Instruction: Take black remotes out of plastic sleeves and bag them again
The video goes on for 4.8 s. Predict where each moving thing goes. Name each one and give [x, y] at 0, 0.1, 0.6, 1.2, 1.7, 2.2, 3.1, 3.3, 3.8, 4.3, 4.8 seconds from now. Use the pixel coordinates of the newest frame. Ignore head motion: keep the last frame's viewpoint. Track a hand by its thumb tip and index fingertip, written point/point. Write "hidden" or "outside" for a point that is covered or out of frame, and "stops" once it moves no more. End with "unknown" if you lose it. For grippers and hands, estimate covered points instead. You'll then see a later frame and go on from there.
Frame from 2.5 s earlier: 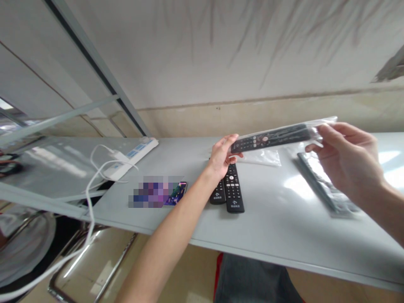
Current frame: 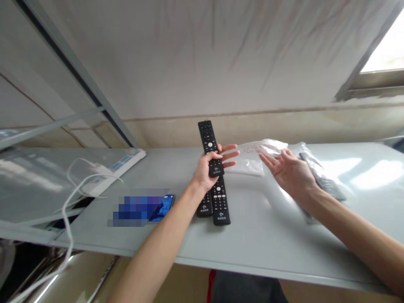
black remote control: [211, 148] [213, 148] [207, 153] [202, 153] [203, 152] [201, 152] [237, 157] [257, 167] [253, 199] [244, 199] [237, 205]
clear plastic sleeve: [256, 151] [254, 156] [245, 164] [237, 160] [236, 164] stops
left hand: [223, 157]/[220, 151] [225, 158]/[223, 152] [218, 158]/[215, 155] [212, 157]/[208, 153] [214, 157]/[210, 153] [212, 157]/[209, 153] [242, 176]/[248, 169] [254, 191]/[258, 188] [242, 175]/[232, 185] [238, 174]/[231, 186] [239, 174]/[234, 184]
right hand: [275, 150]/[282, 156] [266, 153]/[274, 159] [260, 166]/[265, 149] [252, 171]/[245, 164] [255, 172]/[245, 165] [249, 179]/[241, 170] [254, 171]/[250, 161] [256, 169]/[256, 178] [246, 177]/[256, 191] [243, 185]/[250, 195] [241, 193]/[249, 203]

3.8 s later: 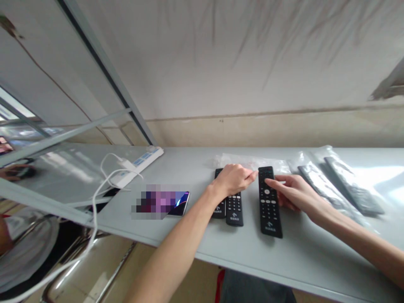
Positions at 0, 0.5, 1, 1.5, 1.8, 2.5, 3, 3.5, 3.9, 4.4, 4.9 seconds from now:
black remote control: [269, 201] [260, 201] [252, 206] [250, 207] [252, 207] [253, 207] [251, 207] [251, 206] [251, 206] [250, 202] [250, 202]
left hand: [258, 176]/[247, 185] [253, 175]/[246, 187] [254, 175]/[248, 185] [254, 172]/[245, 181] [253, 171]/[245, 180] [254, 173]/[246, 182] [254, 173]/[246, 183] [252, 173]/[245, 182] [252, 173]/[247, 181] [252, 169]/[247, 179] [253, 169]/[247, 179]
right hand: [263, 178]/[273, 193] [259, 186]/[265, 198] [256, 195]/[265, 205] [257, 196]/[252, 198] [257, 194]/[253, 197] [257, 195]/[252, 196] [257, 195]/[251, 198] [257, 195]/[250, 197] [259, 199]/[248, 197] [260, 200]/[246, 197] [258, 198]/[254, 201]

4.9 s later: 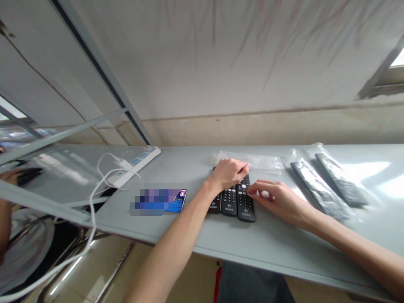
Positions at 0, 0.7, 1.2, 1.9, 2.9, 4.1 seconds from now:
black remote control: [341, 180] [341, 180] [354, 169] [258, 160] [263, 159] [267, 140]
clear plastic sleeve: [339, 176] [339, 176] [349, 165] [250, 157] [253, 154] [263, 141]
left hand: [248, 166]/[243, 176] [248, 168]/[243, 177] [249, 169]/[243, 177] [261, 174]/[260, 155] [243, 153]/[240, 164] [236, 146]/[237, 146]
right hand: [253, 193]/[249, 197] [303, 175]/[306, 154] [345, 169]/[355, 154] [279, 170]/[262, 164] [281, 169]/[281, 177] [297, 126]/[294, 134]

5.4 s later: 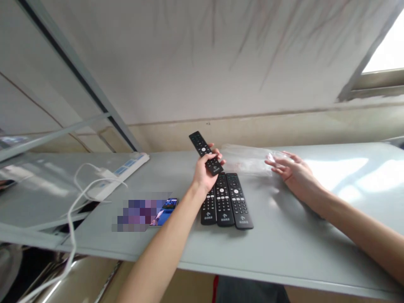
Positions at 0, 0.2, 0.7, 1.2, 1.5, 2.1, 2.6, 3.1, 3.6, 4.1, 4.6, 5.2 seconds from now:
black remote control: [206, 153] [207, 154] [208, 156] [209, 156] [208, 157] [207, 157] [208, 158] [210, 157] [239, 164] [252, 177] [259, 196] [251, 201]
clear plastic sleeve: [249, 157] [251, 156] [250, 164] [251, 162] [247, 163] [247, 163] [247, 163] [244, 166] [239, 164] stops
left hand: [217, 156]/[213, 146] [214, 154]/[212, 147] [215, 155]/[213, 150] [218, 156]/[217, 151] [216, 155]/[215, 151] [215, 156]/[215, 149] [216, 157]/[216, 150] [217, 154]/[218, 147] [248, 160]/[257, 158] [253, 165]/[254, 180] [238, 175]/[233, 184] [239, 178]/[234, 185]
right hand: [274, 158]/[283, 151] [272, 158]/[280, 151] [266, 161]/[271, 151] [267, 160]/[273, 152] [265, 162]/[276, 144] [267, 165]/[262, 152] [264, 170]/[255, 155] [257, 179]/[250, 165] [250, 179]/[246, 187] [250, 181]/[251, 186] [252, 190]/[271, 197] [247, 192]/[271, 210]

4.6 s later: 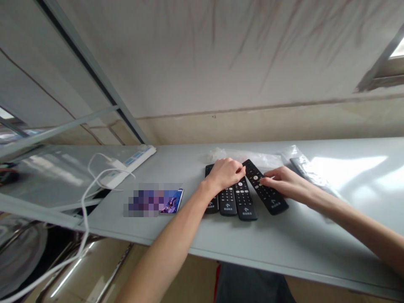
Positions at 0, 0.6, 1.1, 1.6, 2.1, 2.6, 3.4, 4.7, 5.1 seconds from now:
black remote control: [264, 187] [258, 192] stops
black remote control: [312, 178] [312, 178] [312, 178] [316, 184] [274, 142] [266, 162] [265, 151] [257, 139] [261, 139]
clear plastic sleeve: [311, 176] [311, 176] [311, 176] [311, 176] [266, 133] [255, 157] [254, 149] [251, 142] [256, 144]
left hand: [244, 168]/[238, 177] [244, 171]/[238, 179] [246, 170]/[239, 177] [245, 171]/[238, 178] [253, 169]/[243, 174] [265, 172]/[256, 174] [248, 146]/[250, 160] [234, 143]/[232, 141] [238, 146]/[237, 143]
right hand: [257, 182]/[277, 190] [252, 185]/[276, 203] [258, 172]/[282, 186] [301, 181]/[303, 170] [274, 154]/[283, 131] [265, 170]/[270, 155] [291, 149]/[284, 151] [287, 148]/[286, 158] [295, 141]/[295, 149]

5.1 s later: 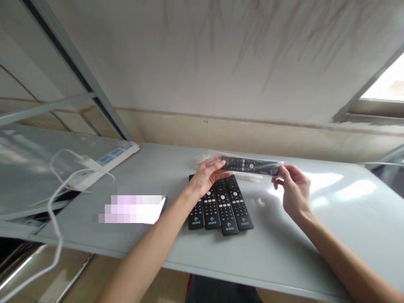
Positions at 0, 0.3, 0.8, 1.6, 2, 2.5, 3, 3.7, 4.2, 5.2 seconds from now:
black remote control: [225, 206] [225, 206] [225, 206] [225, 206] [225, 206] [225, 206] [225, 206] [225, 206] [225, 206] [232, 194]
black remote control: [251, 166] [252, 148] [224, 146] [207, 151] [220, 155] [213, 153] [213, 156] [221, 156] [270, 188] [264, 205]
clear plastic sleeve: [245, 164] [250, 149] [327, 107] [247, 158] [245, 165] [239, 164] [241, 166] [246, 155] stops
left hand: [227, 162]/[226, 157] [226, 163]/[228, 156] [218, 154]/[217, 155] [212, 159]/[212, 149] [223, 166]/[227, 155] [218, 159]/[217, 149] [219, 161]/[217, 152] [222, 153]/[228, 153] [231, 190]/[231, 171] [221, 222]/[237, 202]
right hand: [279, 163]/[277, 169] [279, 124]/[281, 133] [386, 74]/[378, 94] [268, 163]/[271, 152] [259, 165]/[262, 159] [259, 167]/[255, 162] [259, 165]/[255, 161] [250, 169]/[240, 173] [269, 185]/[269, 199] [270, 218]/[260, 198]

